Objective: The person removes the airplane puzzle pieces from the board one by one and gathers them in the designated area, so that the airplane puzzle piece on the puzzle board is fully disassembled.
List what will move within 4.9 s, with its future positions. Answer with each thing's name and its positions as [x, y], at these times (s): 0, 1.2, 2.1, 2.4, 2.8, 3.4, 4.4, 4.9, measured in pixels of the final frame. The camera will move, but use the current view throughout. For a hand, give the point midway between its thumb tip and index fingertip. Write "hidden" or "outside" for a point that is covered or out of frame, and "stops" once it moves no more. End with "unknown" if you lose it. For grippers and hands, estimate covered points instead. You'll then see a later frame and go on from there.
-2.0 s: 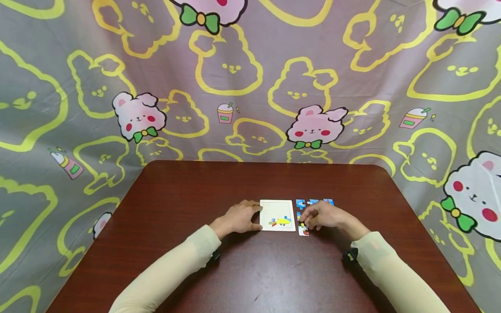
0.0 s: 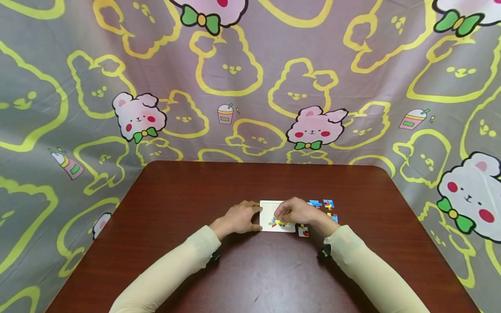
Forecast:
puzzle piece with orange and yellow: [276, 223] [275, 223] [291, 220] [300, 223] [310, 227] [317, 230] stops
right hand: [278, 220] [277, 221] [293, 216] [300, 219] [310, 222] [316, 225] [311, 222] [298, 217]

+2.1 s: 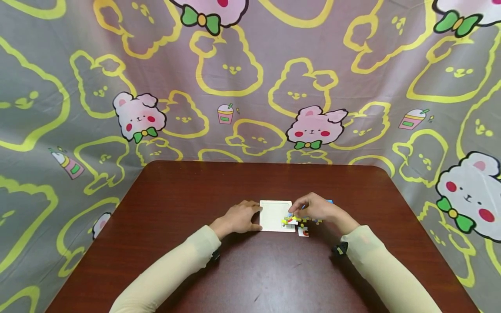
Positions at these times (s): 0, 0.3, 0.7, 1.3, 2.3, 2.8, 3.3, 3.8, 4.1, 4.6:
puzzle piece with orange and yellow: [291, 220] [300, 222] [310, 226] [317, 230] stops
right hand: [293, 215] [300, 218] [310, 221] [316, 225] [311, 221] [298, 217] [289, 218] stops

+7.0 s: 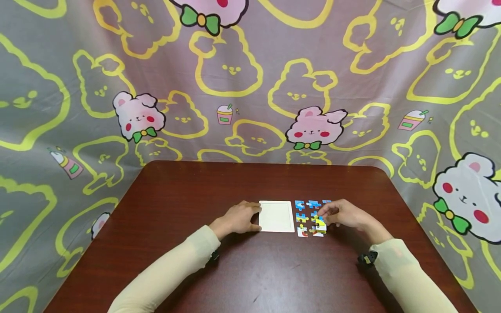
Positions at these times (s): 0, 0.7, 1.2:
yellow, blue and white puzzle piece: [320, 223] [331, 229] [333, 232]
right hand: [322, 219] [332, 224] [333, 225]

